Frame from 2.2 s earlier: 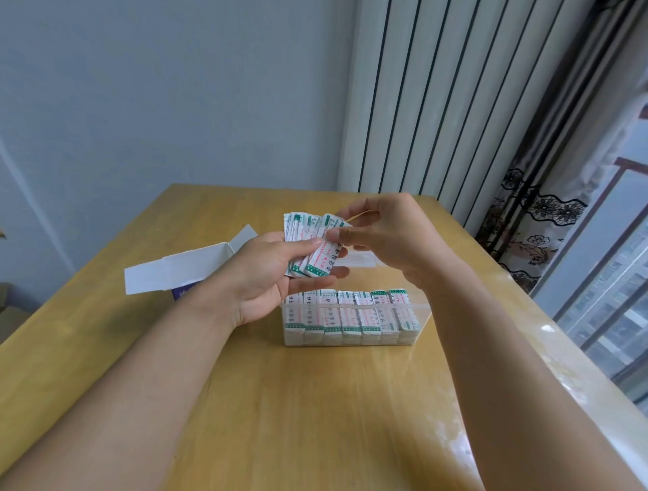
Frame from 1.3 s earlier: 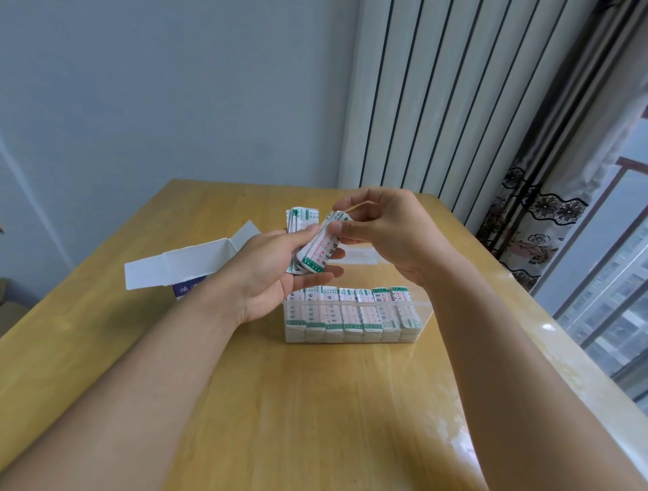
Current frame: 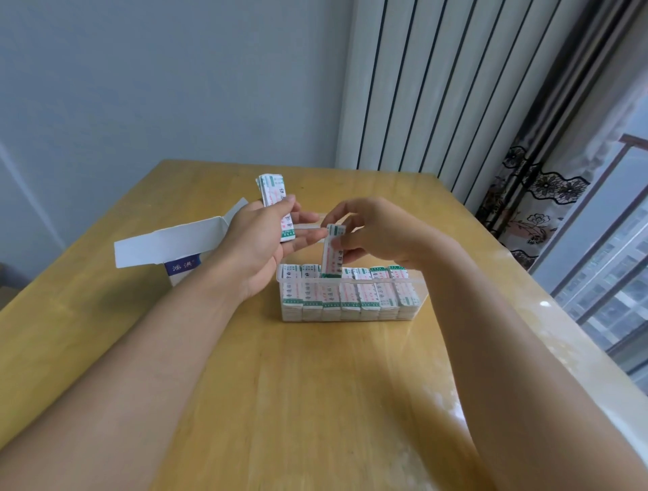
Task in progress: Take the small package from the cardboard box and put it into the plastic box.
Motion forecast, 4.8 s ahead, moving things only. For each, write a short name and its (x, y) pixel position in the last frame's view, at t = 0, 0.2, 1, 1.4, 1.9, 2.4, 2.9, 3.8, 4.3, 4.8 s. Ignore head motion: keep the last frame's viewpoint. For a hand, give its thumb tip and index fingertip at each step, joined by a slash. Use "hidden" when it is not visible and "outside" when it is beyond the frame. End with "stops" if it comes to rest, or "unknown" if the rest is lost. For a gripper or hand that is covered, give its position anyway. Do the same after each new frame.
bunch of green and white bandage packets: (276, 207) (278, 207) (294, 213) (291, 208) (291, 209) (281, 201) (282, 200) (282, 199) (281, 200) (301, 214)
green and white bandage packet: (333, 252) (335, 266) (329, 287) (329, 287) (329, 287) hidden hidden hidden hidden hidden
green and white bandage packet: hidden hidden (332, 206) (330, 203) (331, 208) (333, 258) (332, 278) (332, 286) stops
green and white bandage packet: hidden hidden hidden hidden hidden (296, 201) (297, 200) (297, 199) (296, 200) (322, 220)
left hand: (293, 199)/(298, 210) (293, 199)/(298, 210) (315, 203)/(325, 209) (313, 212)/(315, 202) (314, 215)/(314, 202) (289, 200)/(292, 192) (290, 200)/(292, 190) (293, 200)/(294, 191) (296, 200)/(296, 191) (318, 212)/(330, 214)
right hand: (338, 246)/(330, 233) (337, 260)/(326, 247) (337, 192)/(337, 188) (339, 191)/(337, 175) (340, 188)/(338, 181) (338, 245)/(330, 235) (336, 266)/(324, 256) (333, 264)/(323, 258) (337, 260)/(325, 252) (329, 199)/(333, 192)

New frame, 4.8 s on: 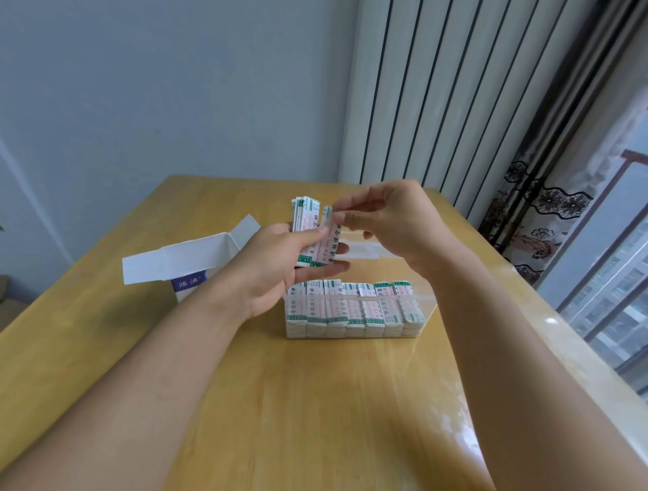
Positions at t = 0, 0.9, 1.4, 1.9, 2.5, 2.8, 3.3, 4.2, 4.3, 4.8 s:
bunch of green and white bandage packets: (307, 230) (305, 231) (295, 228) (297, 220) stops
green and white bandage packet: (327, 236) (327, 234) (324, 231) (324, 229) (367, 273) (358, 286) (354, 295) stops
left hand: (323, 228)/(335, 230) (317, 221)/(329, 225) (312, 217)/(320, 224) (312, 223)/(319, 226) (302, 221)/(317, 230) stops
right hand: (335, 215)/(338, 209) (341, 215)/(338, 219) (341, 211)/(337, 206) (340, 214)/(336, 207) (371, 260)/(364, 252) (361, 275)/(350, 264) (356, 276)/(341, 267) (352, 278)/(332, 268) (353, 277)/(331, 271) (352, 273)/(333, 275)

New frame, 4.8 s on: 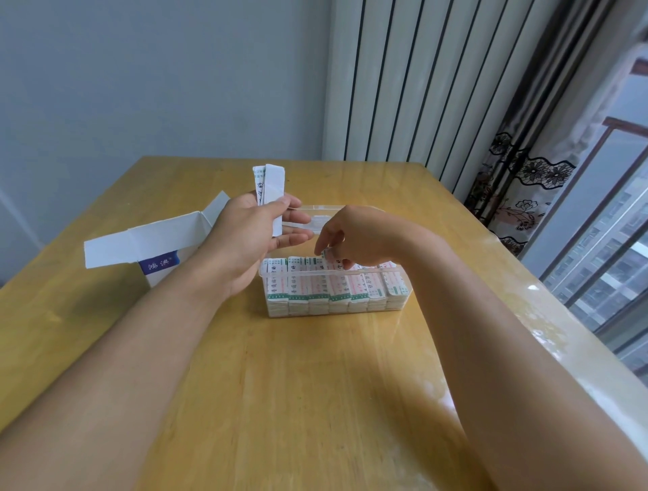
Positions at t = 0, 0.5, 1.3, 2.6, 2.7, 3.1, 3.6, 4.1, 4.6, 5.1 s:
bunch of green and white bandage packets: (271, 198) (271, 199) (271, 199) (272, 199) (274, 199) (290, 197) (278, 200) stops
green and white bandage packet: (337, 275) (337, 278) (337, 278) (337, 266) (343, 247) (304, 213) (290, 208) stops
left hand: (283, 198)/(296, 206) (283, 198)/(298, 205) (283, 197)/(296, 205) (284, 198)/(298, 206) (285, 197)/(300, 205) (300, 194)/(316, 207) (281, 195)/(299, 201) (284, 194)/(298, 198) stops
right hand: (334, 250)/(314, 252) (326, 244)/(317, 252) (330, 253)/(320, 247) (340, 245)/(340, 242) (349, 225)/(350, 225) (317, 184)/(318, 183) (314, 256)/(339, 249) (322, 260)/(333, 248) (337, 248)/(334, 246) (336, 251)/(332, 256)

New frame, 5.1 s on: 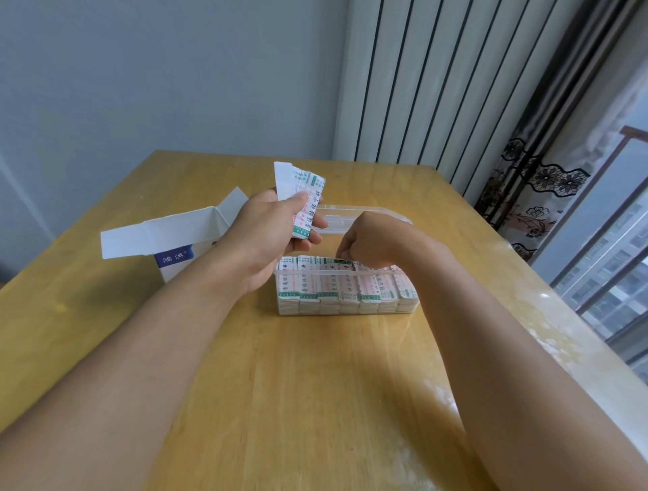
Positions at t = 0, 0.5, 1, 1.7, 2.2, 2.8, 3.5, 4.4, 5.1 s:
bunch of green and white bandage packets: (294, 197) (294, 198) (302, 199) (303, 206) (301, 204) (306, 209) (307, 209) (313, 211) (312, 209)
green and white bandage packet: (308, 207) (308, 206) (315, 210) (332, 208) (335, 211) (397, 252) (388, 275) stops
left hand: (299, 193)/(311, 195) (299, 194)/(313, 198) (311, 196)/(324, 199) (323, 208)/(335, 207) (333, 222)/(339, 214) (327, 211)/(335, 220) (332, 214)/(335, 219) (317, 208)/(338, 218) (314, 197)/(335, 209)
right hand: (347, 251)/(343, 256) (337, 264)/(332, 254) (326, 185)/(326, 188) (340, 186)/(336, 182) (340, 186)/(341, 184) (391, 233)/(385, 230) (383, 252)/(374, 250) (357, 178)/(355, 164) (361, 152)/(362, 147)

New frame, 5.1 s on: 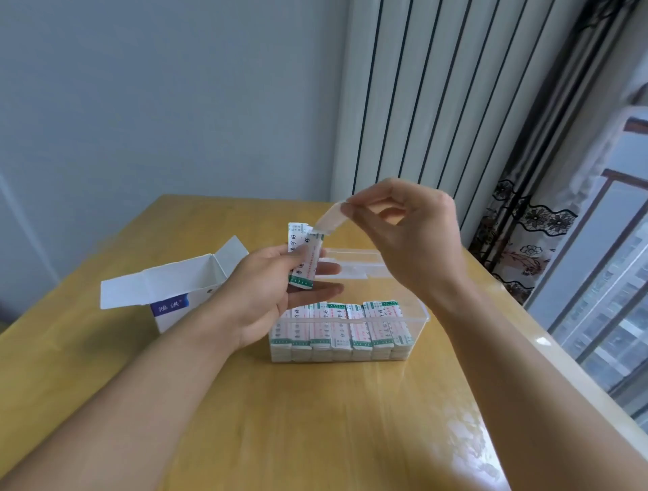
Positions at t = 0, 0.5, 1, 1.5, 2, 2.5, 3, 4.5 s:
bunch of green and white bandage packets: (304, 257) (304, 255) (313, 264) (319, 270) (364, 304) (362, 316) (335, 245) (356, 291)
left hand: (305, 247)/(326, 257) (317, 258)/(333, 259) (323, 260)/(338, 256) (332, 269)/(345, 273) (319, 265)/(325, 255) (320, 266)/(326, 259) (314, 238)/(350, 261) (333, 280)/(339, 277)
right hand: (348, 208)/(348, 203) (327, 237)/(325, 204) (328, 237)/(322, 227) (329, 245)/(326, 233) (365, 281)/(356, 273) (362, 296)/(349, 289) (354, 219)/(346, 207) (359, 266)/(351, 256)

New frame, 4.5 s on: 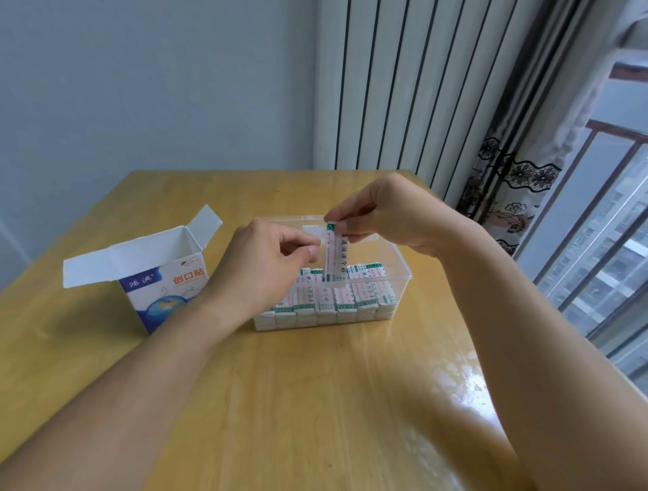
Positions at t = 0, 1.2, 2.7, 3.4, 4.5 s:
white and blue cardboard box: (161, 279) (161, 279) (161, 279) (150, 252) (151, 254)
bunch of green and white bandage packets: (335, 253) (342, 287) (343, 290) hidden hidden
left hand: (313, 245)/(319, 242) (312, 256)/(320, 249) (249, 211)/(221, 164) (163, 289)/(68, 195) (169, 299)/(88, 199)
right hand: (340, 229)/(330, 219) (340, 263)/(327, 261) (356, 184)/(340, 178) (198, 212)/(163, 207) (170, 286)/(176, 289)

